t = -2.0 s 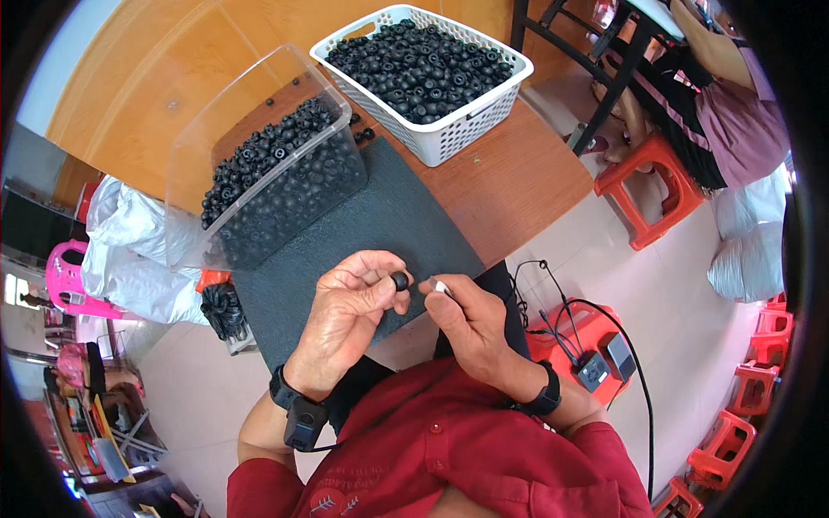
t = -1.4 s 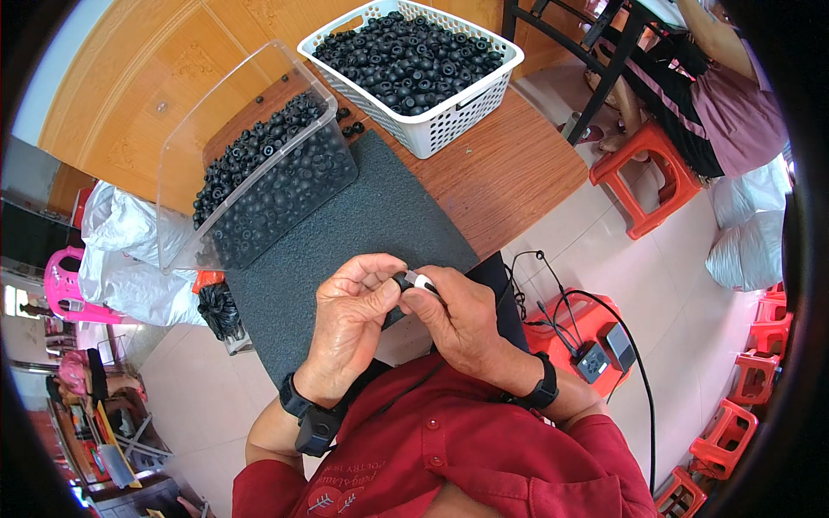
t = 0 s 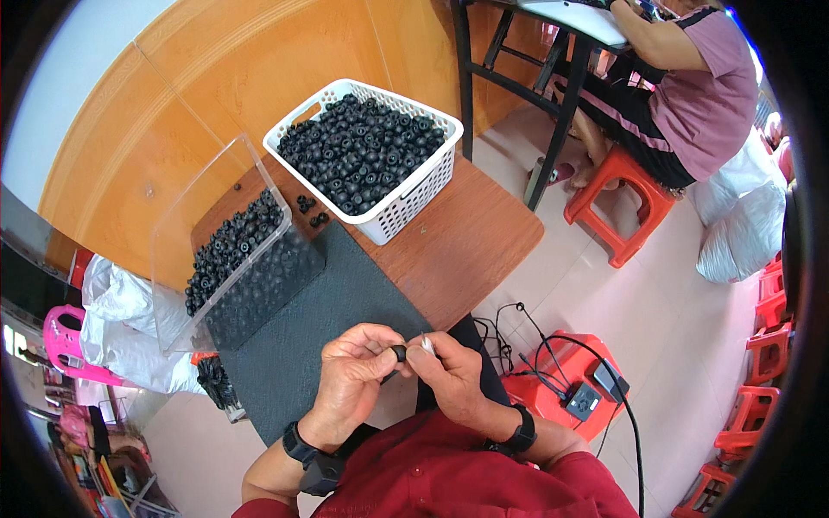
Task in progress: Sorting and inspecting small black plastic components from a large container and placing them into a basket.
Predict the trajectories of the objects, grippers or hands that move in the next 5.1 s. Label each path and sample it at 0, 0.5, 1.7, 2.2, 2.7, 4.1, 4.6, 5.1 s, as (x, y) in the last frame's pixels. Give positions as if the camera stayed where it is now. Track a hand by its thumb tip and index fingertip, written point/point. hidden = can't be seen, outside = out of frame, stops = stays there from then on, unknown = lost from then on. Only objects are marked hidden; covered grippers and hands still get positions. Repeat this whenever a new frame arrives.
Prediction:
white-handled craft knife: (429, 347) (438, 345) (437, 355) (414, 360) (409, 377) (425, 387) (417, 378) (353, 394)
small round black plastic component: hidden hidden hidden hidden hidden hidden (194, 318) (289, 407)
left hand: (389, 357)/(391, 344) (392, 346)/(398, 336) (345, 163)/(349, 153) (206, 293)/(209, 295) (241, 295)/(250, 300) (248, 288)/(249, 286) (194, 329)/(201, 319) (284, 420)/(294, 401)
right hand: (410, 357)/(404, 358) (413, 357)/(415, 353) (419, 368)/(421, 359) (399, 376)/(400, 369) (395, 390)/(394, 383) (415, 404)/(419, 400) (406, 391)/(408, 392) (345, 408)/(346, 394)

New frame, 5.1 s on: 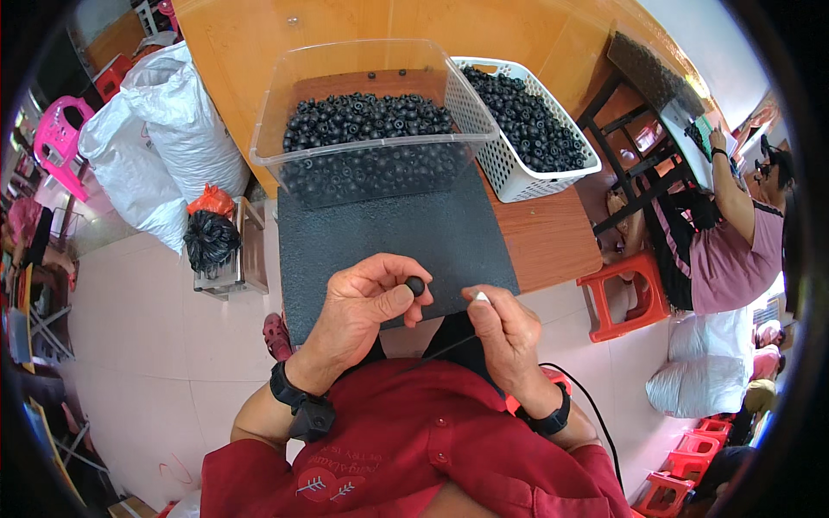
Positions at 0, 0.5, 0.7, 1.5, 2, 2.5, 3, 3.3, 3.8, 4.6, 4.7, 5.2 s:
white-handled craft knife: (482, 299) (485, 288) (498, 290) (495, 295) (497, 300) (489, 299) (505, 292) (497, 289) (500, 294) (507, 310) (499, 309) (491, 307)
small round black plastic component: (414, 285) (452, 288) (462, 292) (475, 290) (478, 292) (469, 292) (462, 279) (463, 280) (466, 275) hidden hidden hidden
left hand: (407, 295)/(416, 282) (447, 298)/(455, 284) (457, 300)/(468, 289) (461, 290)/(474, 283) (464, 288)/(477, 286) (457, 287)/(470, 288) (449, 276)/(465, 275) (450, 282)/(462, 273) (457, 271)/(470, 276) (534, 122)/(531, 124) (474, 104)/(472, 106) (343, 154)/(348, 143)
right hand: (470, 309)/(468, 297) (458, 296)/(461, 286) (472, 296)/(469, 288) (483, 302)/(485, 291) (478, 304)/(491, 290) (463, 305)/(490, 288) (481, 299)/(483, 292) (470, 288)/(471, 290) (484, 292)/(480, 301) (489, 311)/(486, 316) (481, 310)/(479, 316) (472, 313)/(469, 317)

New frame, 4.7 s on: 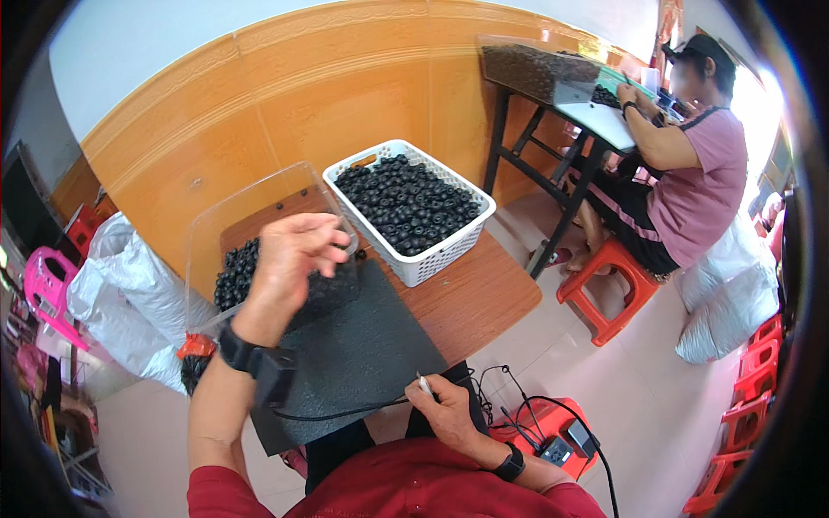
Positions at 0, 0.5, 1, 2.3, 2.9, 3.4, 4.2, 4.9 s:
white-handled craft knife: (426, 387) (419, 388) (411, 391) (419, 383) (399, 380) (398, 377) (378, 381) (384, 385)
small round black plastic component: hidden hidden hidden (296, 332) (363, 377) stops
left hand: (321, 228)/(327, 227) (260, 296)/(263, 285) (273, 320)/(269, 313) (278, 332)/(289, 328) (356, 385)/(362, 370) (356, 385)/(366, 371) (343, 382)/(359, 376) (350, 380)/(364, 375)
right hand: (407, 394)/(410, 399) (402, 398)/(403, 402) (396, 401)/(397, 405) (397, 390)/(399, 389) (374, 388)/(373, 382) (373, 383)/(375, 384) (370, 389)/(369, 394) (364, 396)/(380, 375)

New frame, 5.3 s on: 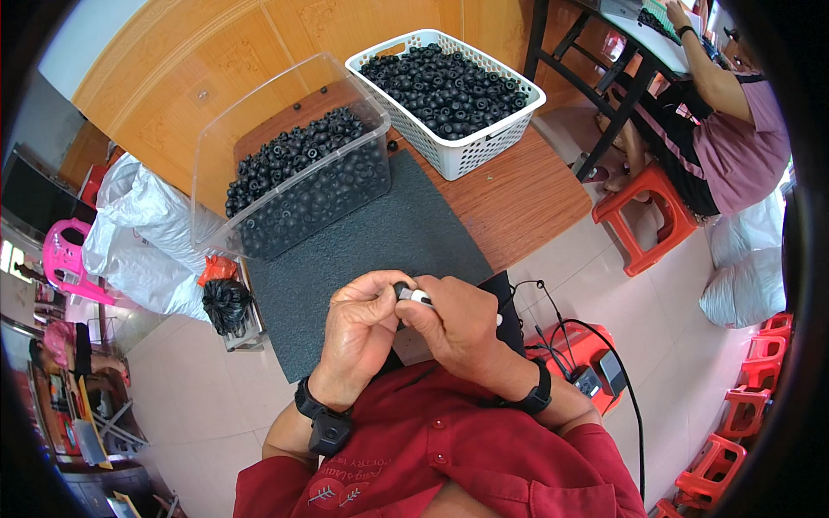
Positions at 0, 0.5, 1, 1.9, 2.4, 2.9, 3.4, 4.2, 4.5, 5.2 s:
white-handled craft knife: (422, 299) (445, 287) (435, 287) (426, 293) (426, 294) (429, 296) (449, 286) (478, 284) (475, 288) (458, 294)
left hand: (384, 291)/(401, 286) (395, 298)/(409, 287) (392, 295)/(405, 284) (386, 288)/(401, 283) (388, 289)/(404, 286) (393, 290)/(406, 286) (407, 299)/(414, 288) (483, 105)/(484, 112) (428, 89)/(428, 94) (309, 206)/(316, 199)
right hand: (400, 311)/(414, 288) (417, 296)/(419, 296) (408, 301)/(415, 301) (397, 312)/(415, 285) (401, 311)/(423, 285) (406, 312)/(415, 298) (424, 295)/(425, 304) (459, 293)/(454, 301) (457, 297)/(452, 305) (441, 305)/(437, 309)

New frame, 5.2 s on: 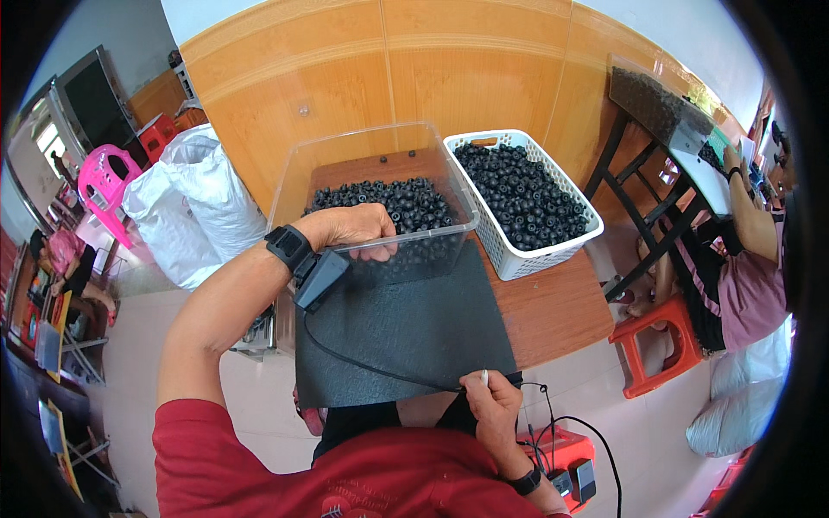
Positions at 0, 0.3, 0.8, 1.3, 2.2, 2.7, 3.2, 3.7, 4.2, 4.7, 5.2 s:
white-handled craft knife: (484, 378) (479, 378) (476, 377) (473, 377) (465, 369) (462, 360) (462, 362) (463, 364) (463, 368) (460, 373) (459, 376)
small round black plastic component: hidden hidden (387, 230) (415, 279) (430, 345) (437, 351) (443, 357) (444, 359) (444, 363) (439, 370) (440, 373)
left hand: (378, 261)/(384, 257) (382, 259)/(381, 263) (389, 243)/(392, 238) (407, 283)/(420, 277) (427, 353)/(429, 339) (432, 363)/(437, 345) (435, 369)/(442, 349) (436, 371)/(443, 353) (437, 372)/(444, 357) (429, 369)/(439, 366) (434, 370)/(440, 370)
right hand: (468, 384)/(462, 386) (462, 384)/(458, 389) (460, 382)/(453, 386) (457, 382)/(453, 386) (458, 378)/(453, 374) (448, 369)/(451, 361) (445, 369)/(453, 360) (442, 373)/(458, 360) (443, 374)/(462, 361) (439, 377)/(461, 382) (431, 382)/(461, 388)

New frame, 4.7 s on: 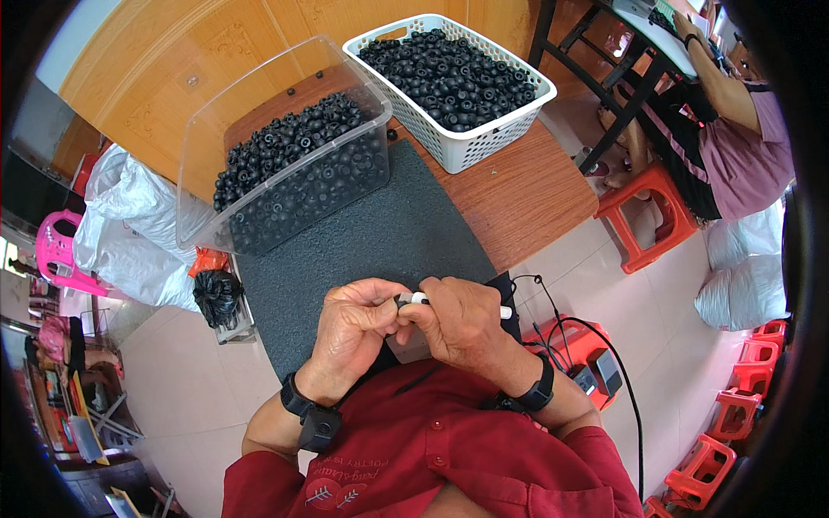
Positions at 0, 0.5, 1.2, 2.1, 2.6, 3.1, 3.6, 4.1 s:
white-handled craft knife: (425, 299) (425, 303) (444, 285) (479, 288) (468, 289) (468, 281) (473, 275) (468, 272)
left hand: (387, 304)/(400, 297) (392, 305)/(403, 301) (395, 299)/(402, 286) (484, 85)/(481, 86) (282, 116)/(289, 117) (183, 204)/(174, 191) (200, 188)/(185, 170) (269, 127)/(260, 132)
right hand: (400, 312)/(430, 310) (394, 320)/(432, 316) (414, 301)/(422, 303) (457, 294)/(459, 309) (448, 298)/(449, 309) (449, 290)/(445, 299) (454, 285)/(450, 294) (450, 282)/(447, 291)

